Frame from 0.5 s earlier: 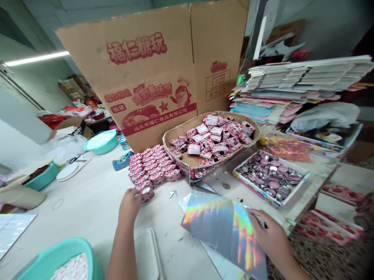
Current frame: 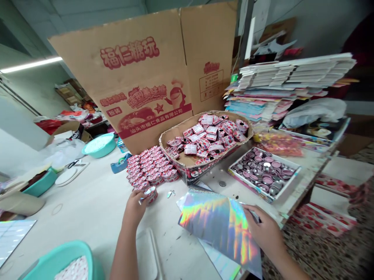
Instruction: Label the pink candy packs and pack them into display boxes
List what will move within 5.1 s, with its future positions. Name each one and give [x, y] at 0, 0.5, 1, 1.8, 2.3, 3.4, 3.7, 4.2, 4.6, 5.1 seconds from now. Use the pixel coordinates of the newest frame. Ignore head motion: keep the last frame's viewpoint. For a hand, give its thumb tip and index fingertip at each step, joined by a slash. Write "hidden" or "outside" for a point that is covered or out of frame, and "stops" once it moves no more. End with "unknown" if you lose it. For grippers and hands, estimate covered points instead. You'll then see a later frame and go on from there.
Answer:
holographic sticker sheet: [221, 229] [221, 226] [221, 238] [218, 245] [218, 243] [238, 235] [223, 275] [195, 249] [218, 250] [221, 250]
pink candy pack: [150, 194] [159, 184] stops
left hand: [146, 197]/[147, 198] [154, 186]/[154, 188] [203, 204]/[204, 192] [219, 218]/[218, 208] [220, 219]/[219, 211] [239, 249]/[225, 211] [213, 248]/[208, 228] [177, 232]/[162, 214] [188, 231]/[188, 220] [189, 230]/[187, 220]
right hand: [246, 210]/[242, 208] [246, 209]/[242, 208] [240, 212]/[232, 203] [235, 214]/[233, 206] [236, 213]/[234, 207] [266, 205]/[262, 209] [251, 258]/[225, 247] [181, 223]/[174, 220] [191, 222]/[188, 220] [192, 221]/[190, 218]

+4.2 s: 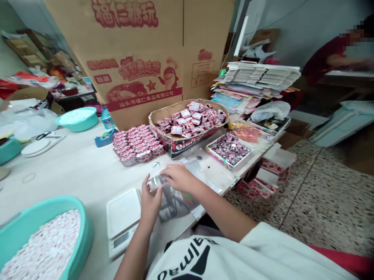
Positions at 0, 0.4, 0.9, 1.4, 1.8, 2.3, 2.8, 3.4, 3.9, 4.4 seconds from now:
holographic sticker sheet: [174, 196] [190, 201] [193, 201] [193, 201] [193, 198] [189, 199] stops
pink candy pack: [129, 161] [129, 161] [129, 161] [129, 161] [129, 161] [129, 161] [124, 162] [129, 176] [146, 177] [148, 177]
silver label strip: hidden hidden hidden hidden hidden [127, 220] [121, 220] [113, 221] [144, 181] [148, 173]
left hand: [161, 185]/[149, 174] [169, 188]/[169, 182] [170, 187]/[169, 182] [169, 189]/[170, 187] [167, 194]/[170, 196] [119, 227]/[118, 230] unknown
right hand: [165, 178]/[160, 176] [172, 183]/[169, 182] [172, 182]/[171, 181] [172, 183]/[172, 181] [171, 185]/[171, 180] [152, 173]/[149, 169] [126, 161]/[126, 162] [136, 173]/[133, 173] [150, 166]/[147, 169] [149, 168]/[147, 166]

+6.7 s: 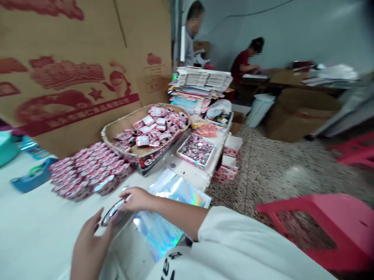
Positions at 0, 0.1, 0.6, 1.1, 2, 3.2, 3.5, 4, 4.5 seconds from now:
holographic sticker sheet: [169, 214] [169, 214] [171, 219] [171, 209] [170, 217] [173, 218] [179, 215] [173, 214] [173, 214]
pink candy pack: [116, 213] [117, 210] [105, 195] [107, 192] stops
pink candy pack: [79, 192] [79, 192] [79, 192] [94, 197] [120, 207] stops
silver label strip: [114, 210] [116, 208] [104, 192] [106, 189] stops
silver label strip: hidden hidden hidden hidden hidden hidden [154, 219] [114, 203] [131, 187]
left hand: [114, 218]/[105, 208] [114, 217]/[106, 207] [99, 198]/[96, 192] unknown
right hand: [118, 212]/[116, 198] [119, 211]/[118, 194] [161, 196]/[154, 189] [158, 208]/[154, 198] [148, 219]/[148, 205] [153, 213]/[154, 210] [157, 227]/[161, 226] [110, 206]/[115, 205] [133, 182]/[137, 182]

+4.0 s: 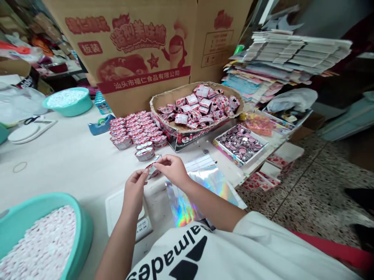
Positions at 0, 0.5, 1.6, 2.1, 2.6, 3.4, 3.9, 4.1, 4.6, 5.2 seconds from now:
pink candy pack: [153, 170] [154, 168] [153, 169] [153, 168] [154, 167] [150, 159] stops
pink candy pack: [123, 142] [123, 142] [123, 142] [123, 142] [123, 142] [123, 142] [124, 141] [123, 141] [159, 171] [156, 170]
silver label strip: [152, 164] [167, 157] [153, 165] [153, 166] [153, 161] [149, 156] [147, 158] stops
left hand: [148, 170]/[148, 172] [153, 164]/[152, 167] [147, 167]/[147, 170] [146, 169]/[146, 173] [150, 165]/[147, 162] [151, 161]/[149, 153] [125, 143]/[123, 141] [122, 145]/[120, 146] [155, 174]/[155, 173] [172, 184]/[171, 177]
right hand: [153, 164]/[156, 165] [173, 153]/[175, 154] [157, 160]/[158, 162] [157, 162]/[158, 165] [157, 164]/[155, 153] [191, 169]/[185, 166] [204, 185]/[196, 182] [204, 183]/[196, 180] [185, 179]/[181, 172] [181, 181]/[179, 175]

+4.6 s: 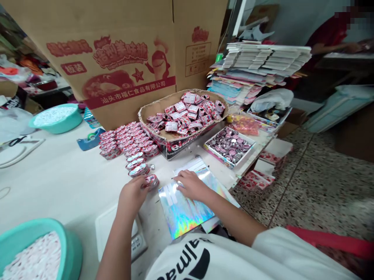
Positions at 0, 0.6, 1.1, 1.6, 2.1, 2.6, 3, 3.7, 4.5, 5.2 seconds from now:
silver label strip: hidden hidden hidden [169, 210] [142, 181] [144, 180] [144, 179] stops
left hand: [147, 186]/[147, 185] [166, 194]/[164, 187] [166, 195]/[166, 194] [148, 188]/[158, 186] [137, 183]/[142, 183] [141, 182]/[141, 180] [140, 180]/[140, 182] [139, 181]/[134, 181] [138, 178]/[141, 176] [144, 166]/[141, 159]
right hand: [178, 188]/[173, 181] [174, 190]/[172, 184] [174, 195]/[173, 190] [172, 198]/[179, 195] [146, 176]/[150, 177] [147, 174]/[150, 176] [150, 172]/[153, 175] [152, 174]/[155, 175] [164, 169]/[161, 167] [188, 194]/[182, 197]

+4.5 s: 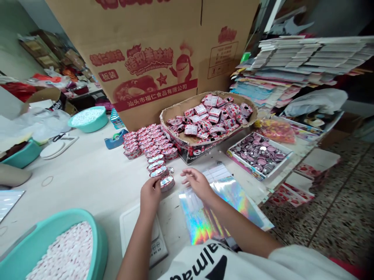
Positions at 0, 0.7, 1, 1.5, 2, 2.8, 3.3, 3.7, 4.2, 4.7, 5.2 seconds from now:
pink candy pack: hidden hidden hidden hidden [134, 152] [135, 159] [168, 189] stops
left hand: [159, 181]/[162, 179] [165, 169]/[162, 162] [165, 167]/[163, 162] [165, 167]/[163, 162] [156, 161]/[158, 162] [134, 167]/[129, 166] [166, 192]/[166, 189] [183, 207]/[184, 200] [184, 205]/[184, 191] [180, 201]/[182, 191] [183, 203]/[185, 199]
right hand: [186, 174]/[183, 172] [212, 204]/[204, 206] [212, 204]/[204, 206] [211, 203]/[204, 206] [211, 203]/[205, 206] [204, 198]/[198, 183] [181, 197]/[180, 190] [182, 197]/[180, 192] [183, 196]/[180, 193] [183, 197]/[182, 196] [186, 199]/[185, 201]

